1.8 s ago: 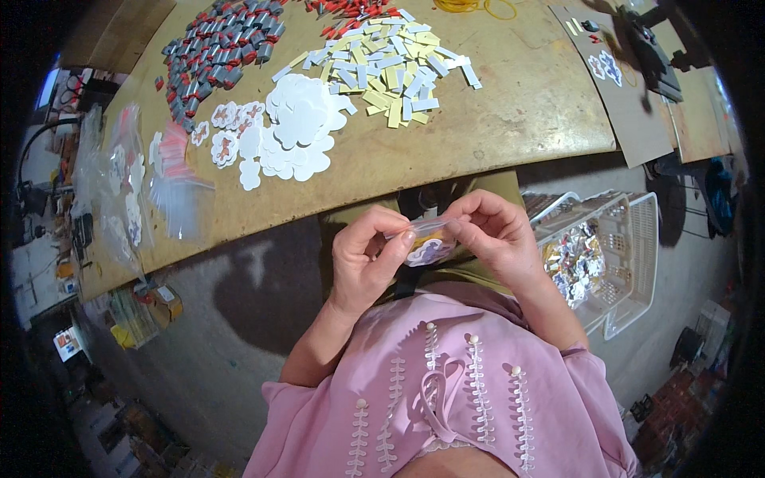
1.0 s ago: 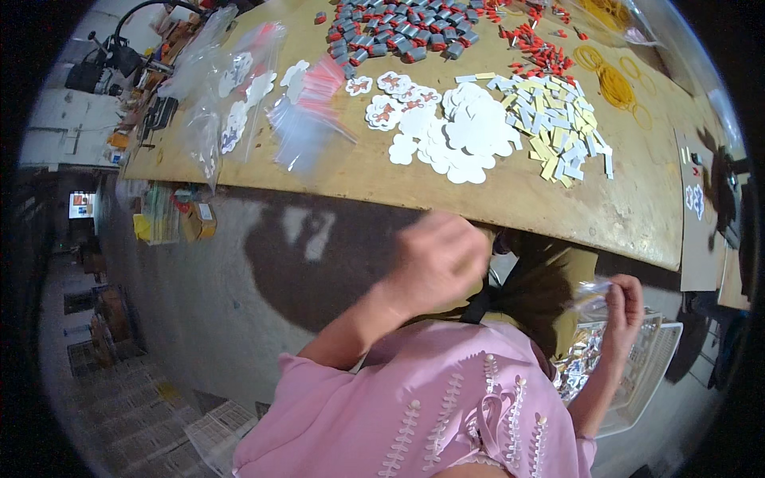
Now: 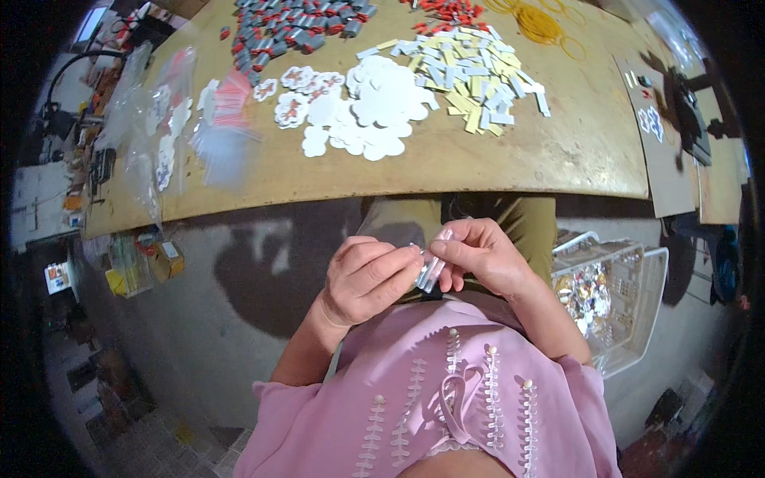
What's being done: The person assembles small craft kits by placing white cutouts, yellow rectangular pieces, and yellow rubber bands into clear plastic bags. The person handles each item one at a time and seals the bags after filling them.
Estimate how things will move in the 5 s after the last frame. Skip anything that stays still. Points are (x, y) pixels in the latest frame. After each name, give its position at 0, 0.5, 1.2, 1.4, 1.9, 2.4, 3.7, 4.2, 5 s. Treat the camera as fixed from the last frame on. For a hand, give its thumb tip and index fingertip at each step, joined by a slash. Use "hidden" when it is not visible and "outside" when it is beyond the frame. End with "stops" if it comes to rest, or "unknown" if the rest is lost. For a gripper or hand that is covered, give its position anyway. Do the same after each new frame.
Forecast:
small clear zip bag: (430, 263) (455, 230) (460, 221) (458, 233) (439, 256) (457, 245) (453, 236) (440, 245) (438, 245)
large white paper cutout: hidden hidden hidden hidden hidden (384, 93) (442, 233) hidden hidden
left hand: (403, 274)/(417, 258) (425, 235)/(438, 220) (442, 238)/(444, 237) (445, 257)/(440, 252) (393, 162)/(395, 145) (376, 115)/(375, 103) (421, 237)/(421, 232) (435, 266)/(436, 247) (287, 116)/(287, 105)
right hand: (435, 242)/(427, 257) (464, 239)/(466, 253) (460, 235)/(456, 256) (469, 236)/(466, 241) (465, 280)/(447, 260) (470, 269)/(464, 255) (458, 258)/(448, 245) (462, 267)/(447, 252) (464, 266)/(454, 255)

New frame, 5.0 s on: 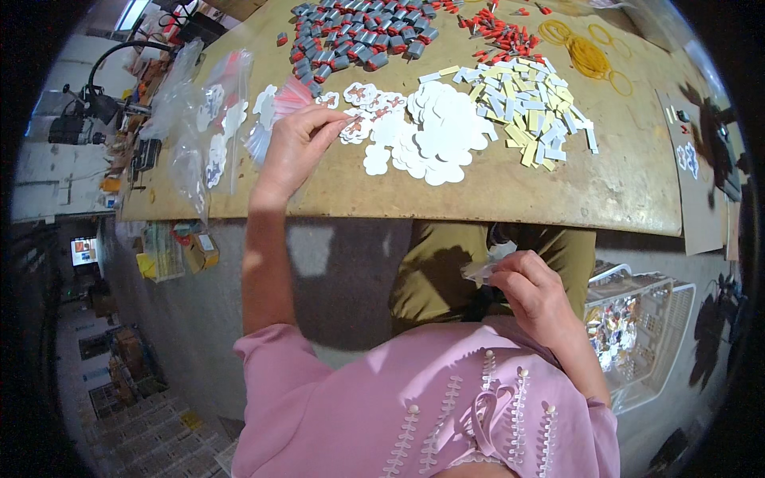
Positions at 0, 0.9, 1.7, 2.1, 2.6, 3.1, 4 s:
small clear zip bag: (485, 270) (491, 267) (494, 262) (506, 259) (512, 264) stops
small printed bear cutout: (355, 127) (342, 119) (484, 271) hidden hidden hidden hidden
left hand: (345, 130)/(346, 120) (340, 123)/(341, 114) (475, 276)/(480, 266) (482, 276)/(491, 267) (506, 145)/(509, 130) (491, 150)/(491, 133) (482, 150)/(493, 135)
right hand: (506, 291)/(498, 280) (505, 293)/(498, 279) (491, 295)/(493, 279) (503, 294)/(504, 277) (519, 288)/(524, 276) (525, 285)/(529, 274) (525, 280)/(526, 271)

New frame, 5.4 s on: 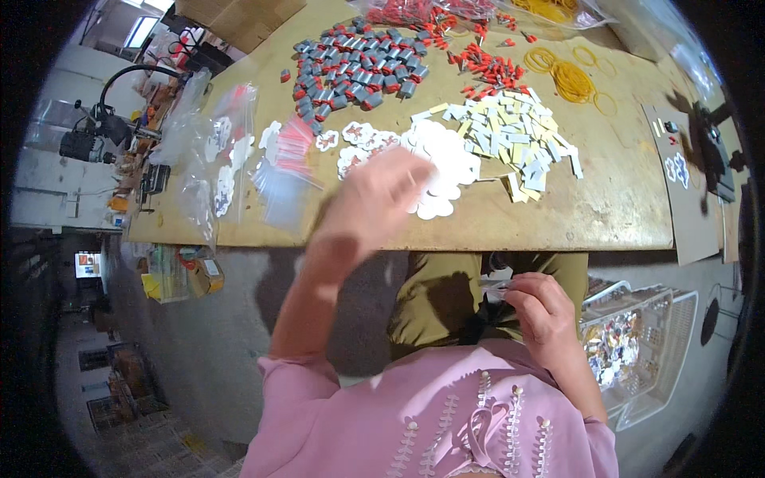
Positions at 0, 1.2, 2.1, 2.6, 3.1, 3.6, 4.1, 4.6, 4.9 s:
small clear zip bag: (497, 287) (518, 275) (536, 269) (537, 286) (534, 273) (529, 272) (524, 272) (530, 291) (521, 291)
bunch of yellow rubber bands: hidden hidden hidden (565, 74) (554, 77) (548, 66) (544, 46) (576, 250) (539, 266)
left hand: (421, 184)/(425, 171) (491, 122)/(488, 111) (531, 265)/(549, 256) (548, 90)/(557, 86) (551, 80)/(544, 77) (547, 53)/(543, 53) (549, 49)/(544, 35) (566, 268)/(565, 248) (529, 285)/(531, 281)
right hand: (514, 309)/(512, 294) (530, 303)/(525, 286) (542, 295)/(541, 275) (545, 310)/(547, 295) (545, 298)/(546, 288) (540, 298)/(542, 290) (536, 303)/(535, 292) (536, 308)/(535, 298) (530, 313)/(528, 302)

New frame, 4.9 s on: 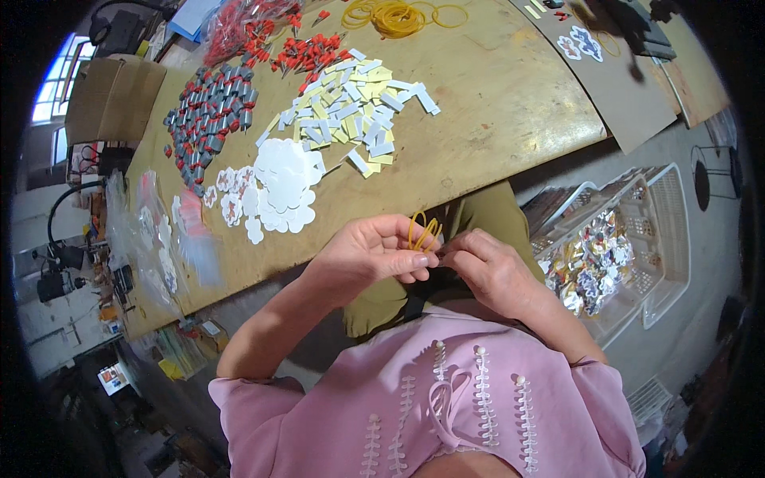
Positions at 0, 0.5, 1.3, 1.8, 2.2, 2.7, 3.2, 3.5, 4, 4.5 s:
small clear zip bag: (439, 255) (422, 252) (418, 260) (414, 273) (413, 270) (408, 274) (402, 272) (401, 269) (409, 269) (408, 272)
bunch of yellow rubber bands: (423, 233) (406, 235) (428, 261) (416, 270) (428, 268) (409, 285) hidden hidden hidden (401, 274)
left hand: (424, 255)/(434, 245) (399, 253)/(400, 245) (410, 274)/(407, 267) (408, 286)/(407, 267) (401, 284)/(410, 273) (407, 309)/(402, 283) (402, 302)/(388, 278) (395, 279)/(388, 272) (403, 276)/(396, 274) (390, 274)/(386, 274)
right hand: (459, 273)/(451, 263) (450, 275)/(438, 264) (439, 284)/(424, 272) (433, 283)/(423, 274) (426, 287)/(424, 281) (423, 304)/(413, 295) (429, 290)/(416, 283) (426, 280)/(415, 275) (421, 280)/(413, 270) (429, 256)/(425, 253)

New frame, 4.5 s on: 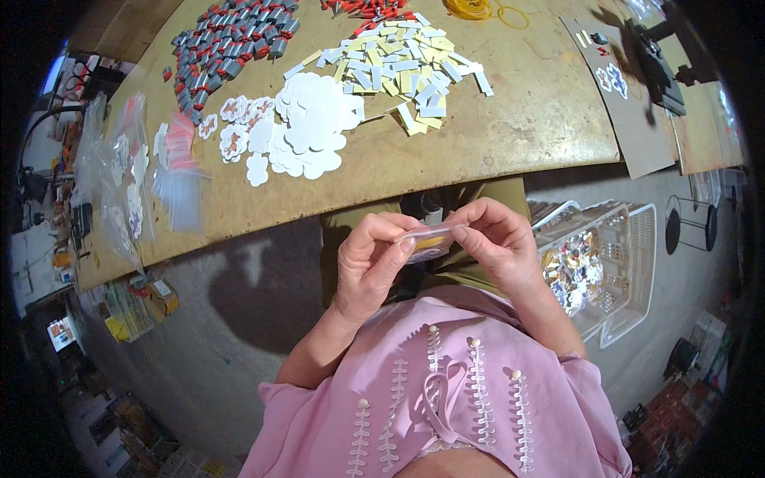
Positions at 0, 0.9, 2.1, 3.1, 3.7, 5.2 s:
small clear zip bag: (429, 243) (543, 219) hidden hidden hidden hidden
small clear zip bag: hidden (180, 216) (277, 227) (425, 228) (420, 225) (419, 236)
left hand: (409, 243)/(405, 241) (329, 215)/(326, 207) (297, 244)/(295, 235) (420, 246)/(413, 244) (418, 257)/(409, 256) (297, 139)/(299, 126)
right hand: (453, 229)/(449, 226) (564, 204)/(560, 205) (390, 252)/(390, 260) (424, 233)/(433, 248) (439, 227)/(438, 239) (447, 258)/(431, 244)

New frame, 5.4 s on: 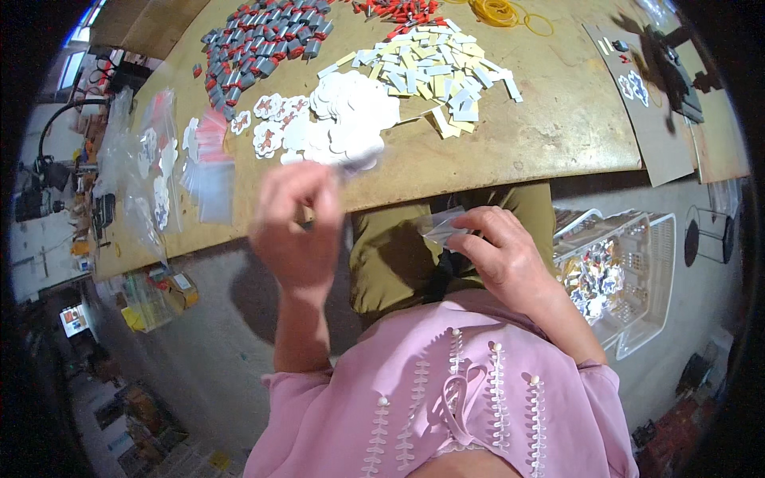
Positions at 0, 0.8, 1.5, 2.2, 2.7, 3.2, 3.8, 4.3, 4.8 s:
small clear zip bag: (443, 227) (439, 250) (430, 262) (432, 244) (432, 234) (448, 222) (458, 226) (457, 227) (459, 218)
large white paper cutout: (356, 164) (432, 253) hidden hidden hidden hidden hidden hidden hidden
small white bear cutout: (292, 158) (292, 158) (292, 158) (312, 202) (416, 251) hidden hidden hidden hidden
yellow rectangular strips: hidden hidden hidden (408, 121) (408, 121) (408, 121) (428, 109) (432, 120) (423, 107)
left hand: (329, 182)/(327, 177) (409, 261)/(409, 254) (422, 277)/(421, 266) (315, 215)/(310, 207) (403, 263)/(406, 247) (431, 251)/(443, 234) (414, 118)/(419, 104) (437, 125)/(432, 118) (411, 111)/(406, 104)
right hand: (469, 256)/(455, 243) (452, 273)/(436, 262) (450, 271)/(436, 265) (455, 266)/(442, 257) (447, 275)/(443, 257) (455, 267)/(454, 250) (472, 255)/(471, 239) (472, 250)/(468, 235) (481, 244)/(474, 230)

